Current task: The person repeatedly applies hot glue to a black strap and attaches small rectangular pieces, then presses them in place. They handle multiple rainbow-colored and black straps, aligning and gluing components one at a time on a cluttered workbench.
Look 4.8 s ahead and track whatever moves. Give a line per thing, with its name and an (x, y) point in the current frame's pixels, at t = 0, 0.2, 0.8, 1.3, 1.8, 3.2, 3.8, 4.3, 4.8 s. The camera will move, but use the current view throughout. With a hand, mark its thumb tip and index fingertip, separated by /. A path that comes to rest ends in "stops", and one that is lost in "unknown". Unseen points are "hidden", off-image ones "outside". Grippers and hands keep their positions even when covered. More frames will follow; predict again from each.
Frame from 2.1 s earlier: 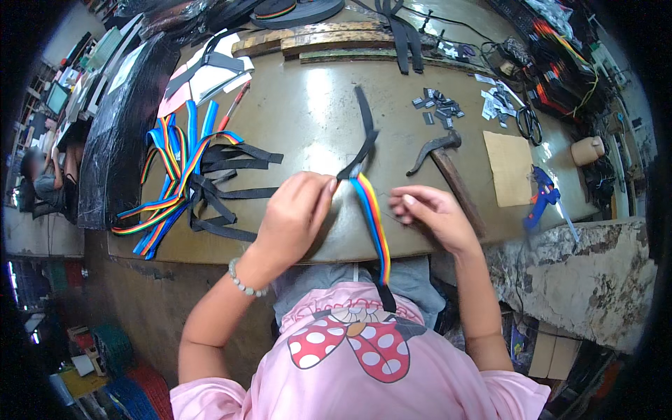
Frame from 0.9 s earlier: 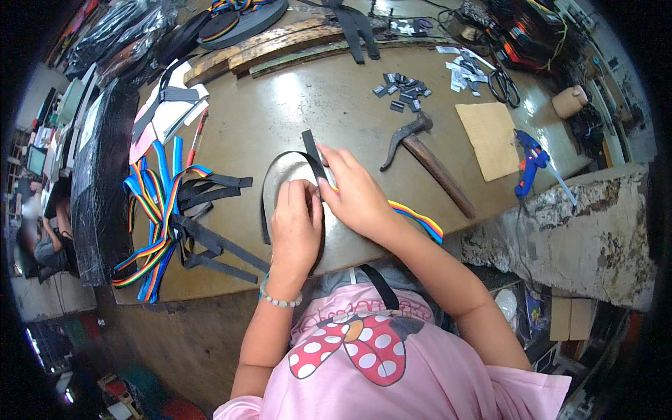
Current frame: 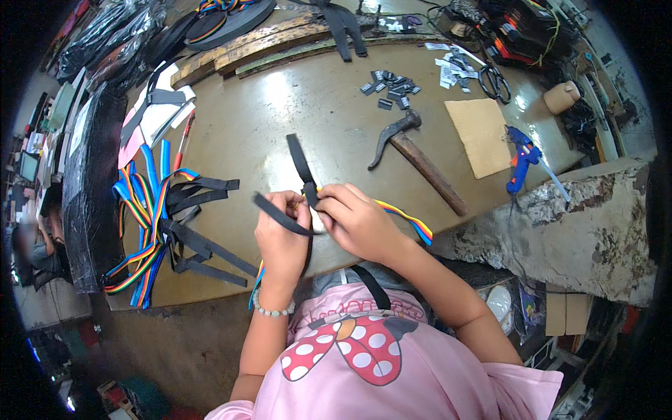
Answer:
blue hot glue gun: (524, 154) (524, 154) (524, 154) (524, 154) (519, 138) (524, 153) stops
small white printed label: hidden hidden hidden hidden hidden hidden (455, 72) (415, 69) (444, 65)
left hand: (300, 205)/(295, 199) (304, 208)/(305, 193) (303, 209)/(308, 187) (301, 214)/(307, 189) (302, 221)/(308, 199) (296, 219)/(300, 199) (302, 220)/(304, 207) (290, 226)/(294, 217) (293, 224)/(294, 213)
right hand: (327, 219)/(325, 209) (337, 225)/(331, 215) (340, 243)/(331, 233) (499, 179)/(516, 203) (508, 138)/(523, 134) (521, 171)/(529, 182) (450, 74)/(457, 74) (429, 75)/(425, 73) (438, 71)/(441, 69)

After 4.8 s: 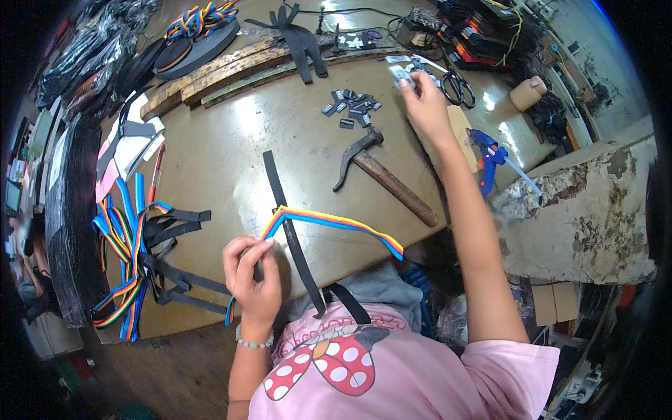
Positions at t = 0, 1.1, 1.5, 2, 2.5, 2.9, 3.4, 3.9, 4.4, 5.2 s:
rainbow and black strap assembly: (284, 213) (284, 213) (284, 213) (284, 213) (284, 213) (284, 213) (288, 212) (291, 213) stops
small white printed label: (404, 78) (319, 248) (295, 257) (303, 262) (306, 262) (290, 226) (286, 216) (286, 214) hidden hidden
small white printed label: hidden (257, 300) (291, 298) (288, 303) (291, 302) (286, 272) hidden hidden hidden hidden
left hand: (265, 250)/(265, 240) (249, 268)/(255, 250) (300, 263)/(258, 224) (291, 264)/(289, 259) (302, 270)/(294, 258) (283, 237)/(278, 231) (282, 226)/(276, 219) (283, 227)/(277, 218) (283, 229)/(280, 219) (290, 221)/(287, 204)
right hand: (398, 84)/(402, 81) (319, 260)/(322, 249) (315, 268)/(306, 258) (315, 268)/(315, 248) (309, 269)/(303, 259) (293, 228)/(299, 229) (288, 218)/(302, 215) (310, 250)/(316, 231) (293, 200)/(289, 196) (375, 168)/(392, 142)

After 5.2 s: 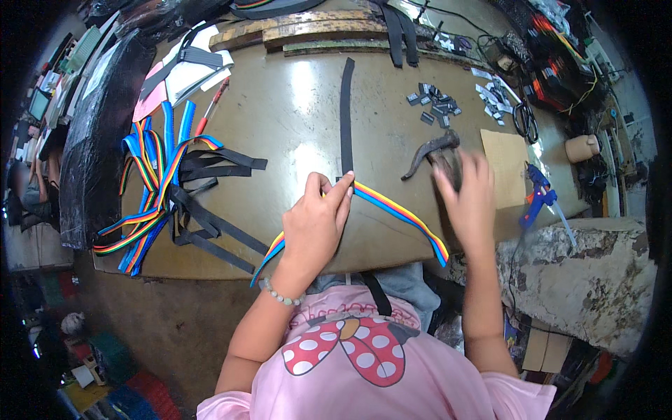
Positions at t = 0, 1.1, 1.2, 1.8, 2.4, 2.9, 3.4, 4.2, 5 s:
rainbow and black strap assembly: (350, 184) (359, 184) (359, 172) (186, 49) stops
blue hot glue gun: (541, 192) (541, 192) (541, 192) (541, 192) (541, 192) (541, 192) (541, 192) (409, 181) (374, 166)
wooden-handled hammer: (447, 173) (478, 181) (483, 184) (467, 189) (482, 186) stops
long black strap: hidden hidden hidden (394, 33) (396, 31) (350, 154) (321, 160) (326, 162) (329, 162)
left hand: (347, 195)/(349, 177) (356, 197)/(340, 185) (351, 184)/(339, 171) (304, 14)/(295, 13) (369, 75)/(364, 85) (335, 267)/(327, 267) (332, 275)/(332, 260) (332, 280)/(334, 266) (335, 281)/(338, 264)
right hand: (442, 169)/(463, 151) (475, 183)/(479, 182) (482, 186)/(486, 185) (463, 198)/(476, 195) (473, 181)/(468, 171) (352, 77)/(347, 73) (385, 75)/(392, 62) (431, 183)/(435, 155) (387, 174)/(383, 154)

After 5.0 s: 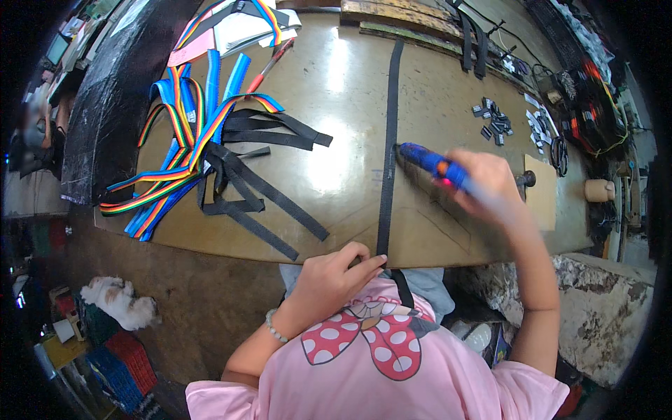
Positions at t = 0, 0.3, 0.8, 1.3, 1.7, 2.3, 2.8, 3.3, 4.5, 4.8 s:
blue hot glue gun: (438, 168) (580, 193) (563, 221) (563, 221) (563, 221) (563, 221) (563, 221) (562, 211) (444, 197) (569, 204)
rainbow striped strap: (218, 113) (218, 113) (162, 129) (422, 166) (385, 170) (383, 171) (386, 169) (388, 169) (386, 171) (381, 171)
left hand: (376, 274)/(385, 258) (349, 260)/(341, 224) (147, 144)/(145, 139) (408, 184)/(396, 166) (378, 173)/(364, 168) (370, 173)/(368, 162) (371, 186)/(389, 170) (374, 181)/(383, 167) (372, 177)/(368, 170) (369, 177)/(366, 170)
right hand: (448, 179)/(450, 158) (569, 190)/(566, 191) (537, 229)/(536, 227) (440, 192)/(436, 167) (398, 177)/(400, 172) (396, 180)/(399, 175) (441, 210)/(444, 197) (554, 216)/(566, 221) (436, 214)/(447, 188) (561, 203)/(561, 204)

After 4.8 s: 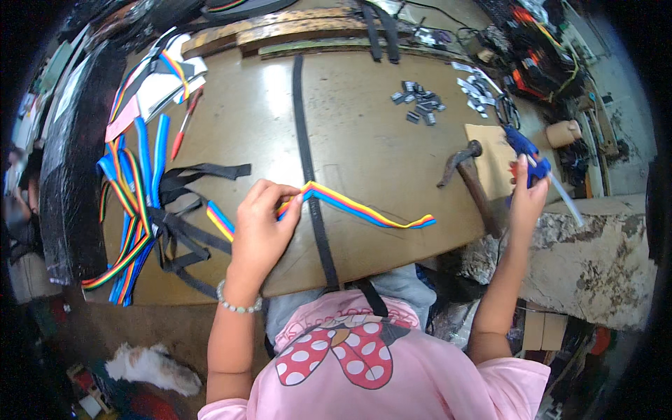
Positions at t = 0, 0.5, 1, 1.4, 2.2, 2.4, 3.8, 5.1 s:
blue hot glue gun: (528, 161) (528, 185) stops
wooden-handled hammer: (475, 186) (475, 186) (475, 186) (475, 186) (475, 186) (475, 186) (475, 186) (377, 192)
long black strap: (308, 170) (308, 170) (308, 170) (308, 170) (314, 180) (316, 182) (312, 176) (328, 165)
rainbow striped strap: (310, 190) (315, 193) (319, 198) (317, 195) (318, 196) (319, 196) (314, 199) (329, 189)
small black folded label: (413, 117) (416, 117) (330, 199) (312, 196) (315, 198) (314, 199) hidden (319, 191)
left hand: (298, 200)/(294, 194) (303, 203)/(300, 195) (311, 210)/(307, 206) (303, 201)/(294, 203) (307, 205)/(305, 192) (309, 208)/(307, 193) (304, 207)/(304, 189) (305, 207)/(301, 202)
right hand: (518, 162)/(520, 162) (423, 130)/(425, 124) (344, 188)/(332, 182) (336, 199)/(336, 190) (333, 269)/(321, 251) (337, 222)/(329, 212) (345, 219)/(323, 196) (371, 215)/(389, 211)

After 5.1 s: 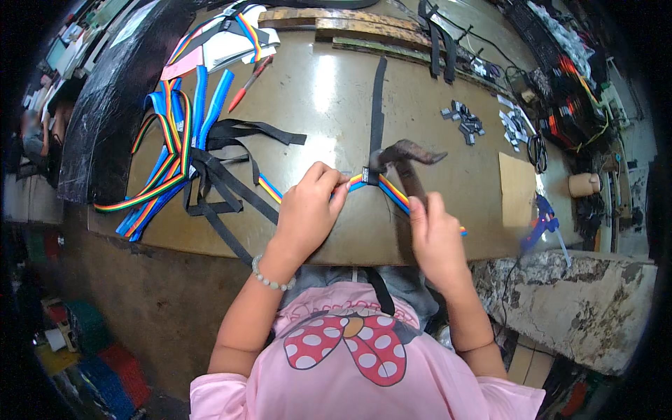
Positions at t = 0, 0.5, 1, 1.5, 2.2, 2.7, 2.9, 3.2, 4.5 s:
wooden-handled hammer: (413, 191) (462, 182) (462, 155) (484, 198) stops
long black strap: (375, 155) (375, 158) (430, 168) (421, 180) (370, 173) (379, 192) (374, 176) (374, 180) (371, 187)
rainbow striped strap: (371, 177) (370, 179) (436, 169) (412, 209) (365, 187) (374, 199) (372, 190) (372, 191) (376, 187)
left hand: (346, 188)/(342, 183) (354, 195)/(344, 187) (414, 198)/(413, 200) (407, 208)/(390, 204) (362, 192)/(356, 180) (362, 196)/(371, 177) (362, 188)/(371, 162) (364, 193)/(373, 167) (362, 195)/(373, 178)
right hand: (406, 208)/(421, 210) (461, 201)/(471, 193) (439, 174)/(414, 169) (410, 206)/(408, 202) (379, 175)/(384, 143) (386, 213)/(376, 191) (384, 205)/(374, 180) (382, 208)/(375, 183) (388, 265)/(377, 244)

